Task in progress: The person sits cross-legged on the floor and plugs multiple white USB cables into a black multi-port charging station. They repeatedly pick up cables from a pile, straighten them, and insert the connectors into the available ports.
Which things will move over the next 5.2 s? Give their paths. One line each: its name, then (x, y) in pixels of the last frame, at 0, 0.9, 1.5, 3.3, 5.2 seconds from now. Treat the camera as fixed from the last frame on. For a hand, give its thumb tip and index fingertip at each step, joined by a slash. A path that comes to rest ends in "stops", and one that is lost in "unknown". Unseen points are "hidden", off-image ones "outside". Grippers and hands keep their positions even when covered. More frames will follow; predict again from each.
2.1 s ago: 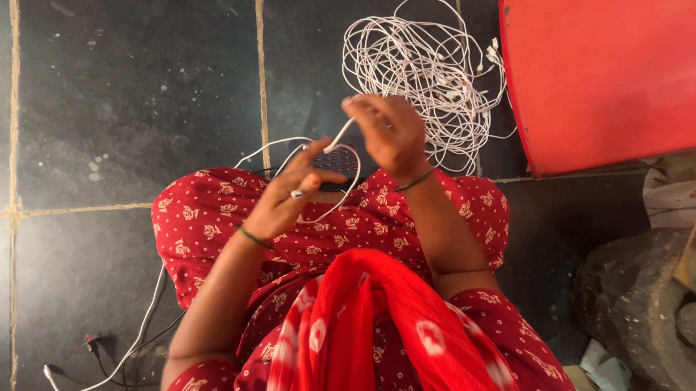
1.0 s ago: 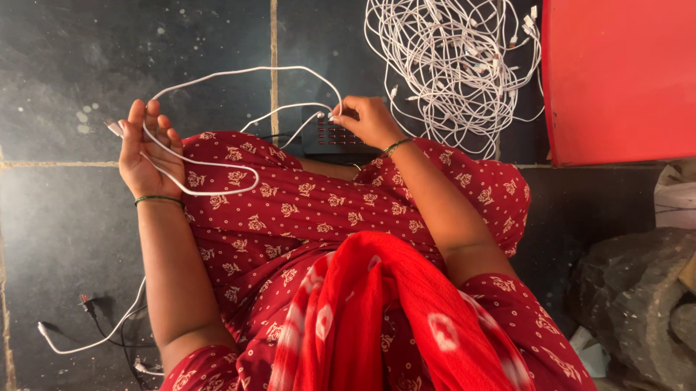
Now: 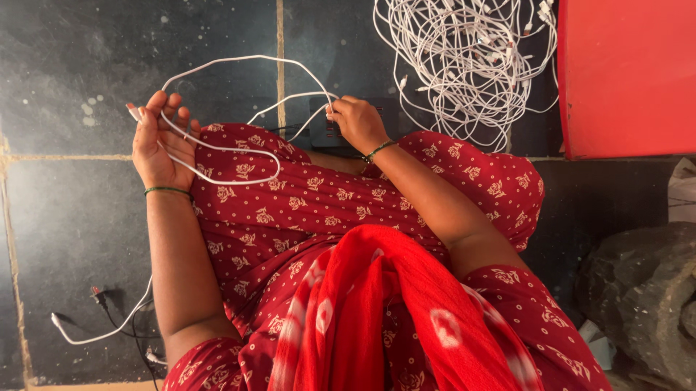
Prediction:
white USB cable: (169, 84) (192, 345) hidden hidden hidden
white USB cable: hidden hidden (404, 121) (214, 142) (135, 112)
left hand: (141, 110)/(160, 96) (181, 329)/(165, 341) (284, 149)/(277, 138) (35, 141)/(43, 135) (41, 204)/(53, 203)
right hand: (327, 114)/(330, 112) (419, 87)/(420, 86) (399, 116)/(406, 111) (371, 105)/(383, 98) (337, 105)/(337, 98)

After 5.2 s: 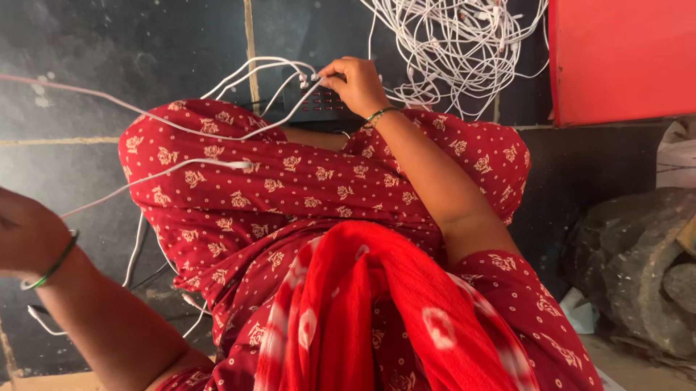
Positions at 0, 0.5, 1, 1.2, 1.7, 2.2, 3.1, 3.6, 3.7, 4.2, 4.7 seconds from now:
white USB cable: (98, 95) (112, 149) (129, 160) (145, 143) (140, 152) (140, 152) (143, 152) (142, 153) (142, 152) (142, 151) (235, 84)
right hand: (321, 82)/(320, 74) (322, 87)/(326, 83) (317, 82)/(319, 78) (318, 70)/(317, 63) (319, 77)/(332, 82) (313, 86)/(327, 86) (313, 84)/(332, 88) (323, 89)/(323, 83) (323, 87)/(324, 84) (322, 90)/(322, 85) (329, 91)/(333, 83)

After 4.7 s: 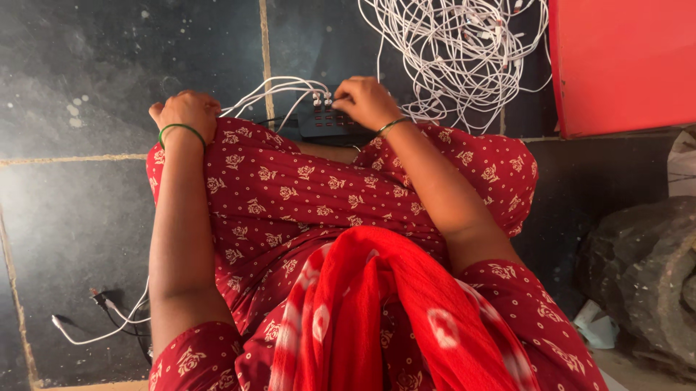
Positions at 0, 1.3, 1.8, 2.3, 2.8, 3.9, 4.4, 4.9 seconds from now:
white USB cable: hidden hidden (410, 66) (354, 70) (444, 118) (221, 160) (193, 212) (167, 203)
tangled pile of white cables: (452, 49) (452, 49) (452, 49) (452, 49) (459, 35) (433, 27) (436, 27) (438, 34)
bunch of white USB cables: (257, 93) (261, 87) (248, 109) stops
left hand: (209, 105)/(216, 109) (214, 102)/(211, 101) (251, 85)/(251, 81) (300, 82)/(310, 70) (291, 190)/(307, 183) outside outside unknown
right hand: (335, 105)/(339, 97) (398, 119)/(405, 116) (405, 26)/(397, 29) (399, 88)/(388, 86) outside (475, 38)/(490, 14) (398, 78)/(407, 39) (440, 95)/(438, 51)

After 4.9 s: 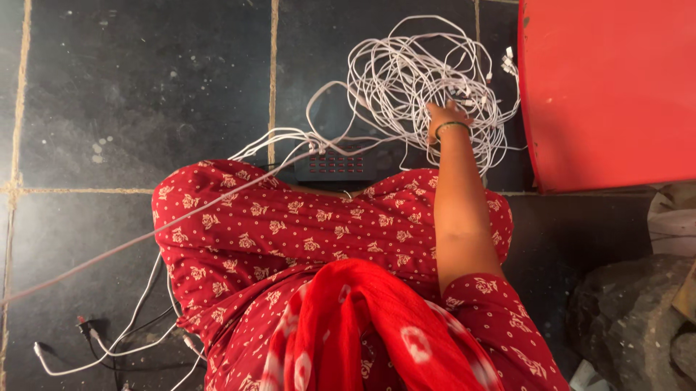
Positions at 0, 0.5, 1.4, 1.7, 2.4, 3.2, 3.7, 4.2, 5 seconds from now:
white USB cable: (180, 228) (156, 219) (175, 243) (181, 216) (142, 174) (182, 203) (179, 200) (222, 139) (241, 148)
tangled pile of white cables: (426, 92) (429, 98) (456, 105) stops
right hand: (430, 142)/(427, 105) (392, 125)/(374, 117) (351, 151)/(344, 134) (362, 140)/(354, 140) (354, 130)/(352, 125) (339, 139)/(335, 136) (340, 140)/(341, 138) (342, 141)/(341, 139) (339, 142)/(343, 131)

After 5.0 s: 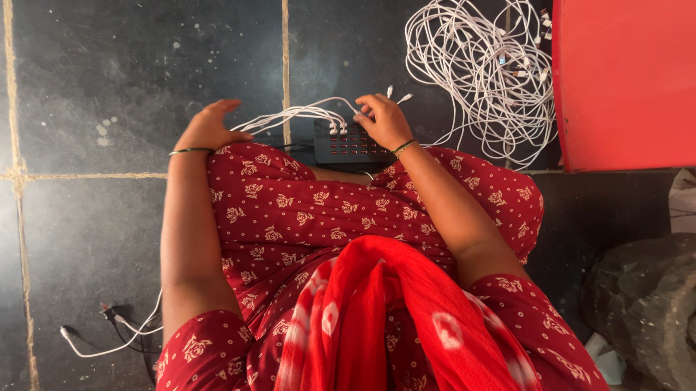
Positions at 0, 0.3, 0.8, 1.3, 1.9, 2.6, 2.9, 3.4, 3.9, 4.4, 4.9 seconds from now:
white USB cable: (250, 123) (200, 144) (206, 147) (203, 147) (197, 142) (210, 141) (209, 142) (208, 141) (201, 135) (202, 146) (201, 146)
bunch of white USB cables: (272, 118) (277, 116) (278, 113) (281, 112) (279, 110) (280, 109) (281, 106) (282, 106) (277, 107) stops
left hand: (248, 141)/(237, 103) (282, 133)/(273, 111) (278, 124)/(272, 120) (276, 119)/(270, 118) (275, 119)/(267, 116) (278, 130)/(272, 122) (273, 108)/(266, 106) (271, 107)/(265, 106) (259, 112)/(258, 108) (265, 126)/(256, 113) (263, 126)/(251, 112)
right hand: (354, 118)/(358, 105) (354, 114)/(359, 111) (360, 110)/(360, 107) (357, 113)/(361, 110) (351, 120)/(351, 117) (353, 115)/(360, 113) (351, 114)/(359, 115) (350, 117)/(360, 117) (370, 162)/(367, 103) (405, 115)/(412, 89) (410, 115)/(415, 110)

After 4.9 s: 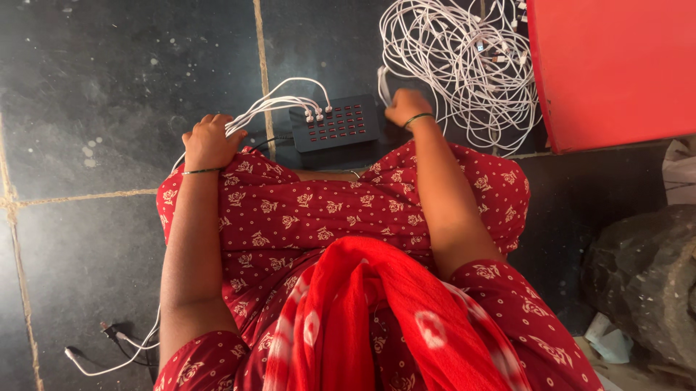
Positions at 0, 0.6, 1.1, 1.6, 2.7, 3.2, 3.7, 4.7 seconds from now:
white USB cable: (181, 160) (197, 140) stops
white USB cable: (384, 87) (363, 82) (240, 107) (266, 173) (254, 142) (199, 112) (196, 111) (114, 241)
left hand: (244, 134)/(231, 121) (314, 124)/(316, 109) (17, 173)/(41, 165) outside/(13, 161) (224, 157)/(242, 166) (160, 141)/(180, 133) (165, 135)/(188, 127) (53, 227)/(66, 220)
right hand: (392, 110)/(397, 105) (378, 94)/(376, 86) (436, 80)/(436, 80) (477, 38)/(475, 15) (475, 37)/(473, 29) (344, 101)/(345, 98) (330, 111)/(335, 109) (377, 102)/(379, 95)

